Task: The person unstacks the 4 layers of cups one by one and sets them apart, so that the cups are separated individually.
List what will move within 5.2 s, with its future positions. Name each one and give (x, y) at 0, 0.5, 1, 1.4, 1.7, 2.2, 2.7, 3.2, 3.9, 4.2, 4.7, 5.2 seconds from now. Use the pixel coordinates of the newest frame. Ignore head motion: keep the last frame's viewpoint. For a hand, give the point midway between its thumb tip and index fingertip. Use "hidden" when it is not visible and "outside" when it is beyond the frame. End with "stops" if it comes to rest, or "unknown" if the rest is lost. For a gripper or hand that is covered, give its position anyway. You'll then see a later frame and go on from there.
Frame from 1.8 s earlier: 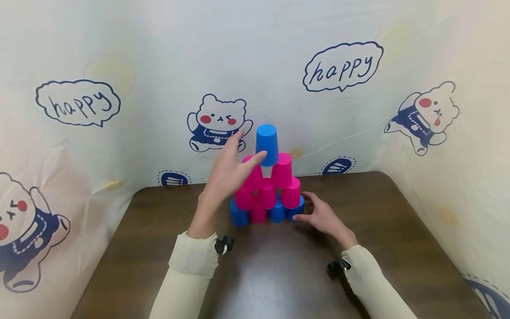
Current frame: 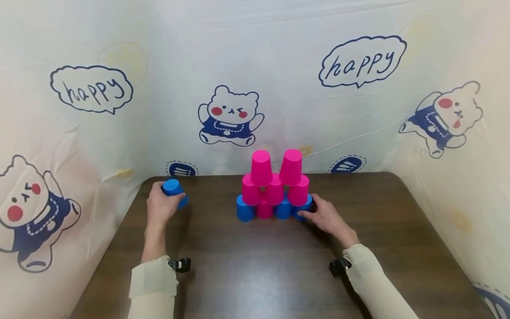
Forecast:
blue plastic cup: (175, 192) (176, 202) (175, 205) (171, 206) stops
pink plastic cup: (261, 167) (261, 167) (261, 167) (261, 167) (261, 167) (261, 167) (261, 167) (262, 166) (247, 163) (225, 165) (204, 176) (200, 183)
left hand: (166, 189) (165, 199) (165, 201) (166, 189) (182, 172) (234, 165) (251, 162) (256, 162) (239, 156) (216, 158) (195, 172) (191, 179)

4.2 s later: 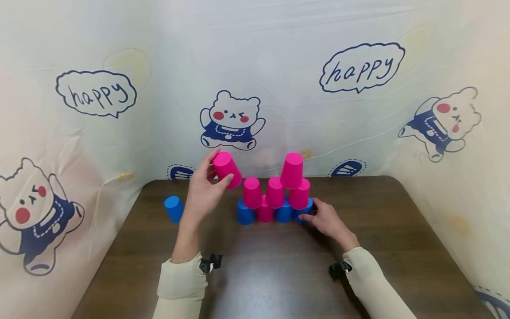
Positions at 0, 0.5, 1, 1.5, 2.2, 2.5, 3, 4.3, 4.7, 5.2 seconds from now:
pink plastic cup: (227, 169) (206, 181) (202, 187) (202, 193) (200, 197) stops
left hand: (219, 162) (197, 176) (193, 183) (192, 190) (191, 192) (190, 193) (190, 189) (221, 158) (247, 157) (283, 163)

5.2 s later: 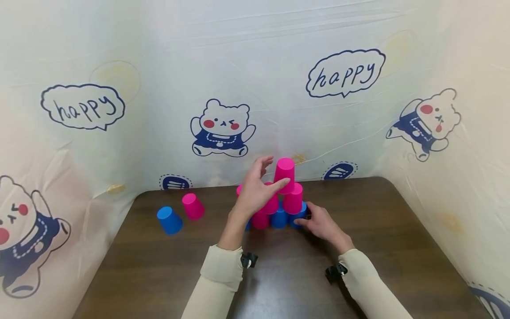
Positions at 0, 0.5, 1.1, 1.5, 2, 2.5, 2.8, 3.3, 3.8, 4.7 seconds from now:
pink plastic cup: (284, 175) (284, 174) (284, 174) (282, 173) (275, 171) (253, 172) (235, 172) (202, 179) (201, 191) (213, 203)
left hand: (274, 168) (280, 168) (280, 170) (278, 170) (270, 169) (248, 168) (230, 168) (194, 172) (192, 187) (206, 198)

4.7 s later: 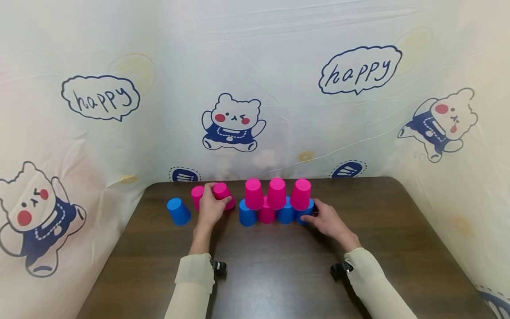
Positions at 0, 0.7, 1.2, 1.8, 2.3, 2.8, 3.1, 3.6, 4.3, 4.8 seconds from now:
left hand: (215, 191) (217, 195) (215, 191) (214, 185) (223, 180) (244, 185) (250, 187) (249, 189) (244, 190) (237, 190)

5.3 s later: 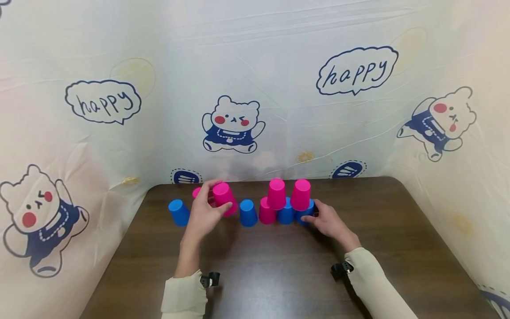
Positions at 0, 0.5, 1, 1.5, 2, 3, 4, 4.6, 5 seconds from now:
pink plastic cup: (225, 198) (206, 207) (195, 214) stops
left hand: (218, 193) (198, 203) (186, 210) (187, 214) (187, 215) (189, 197) (252, 183) (269, 188) (273, 189)

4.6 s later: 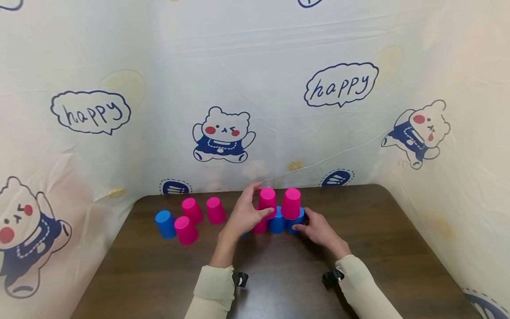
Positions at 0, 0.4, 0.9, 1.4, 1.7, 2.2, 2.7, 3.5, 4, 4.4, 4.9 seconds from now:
pink plastic cup: (267, 201) (267, 201) (267, 201) (267, 201) (265, 202) (247, 201) (225, 204) (204, 216) (211, 224) stops
left hand: (260, 197) (263, 198) (263, 199) (263, 199) (261, 200) (241, 199) (218, 200) (199, 213) (204, 220) (206, 222) (205, 224)

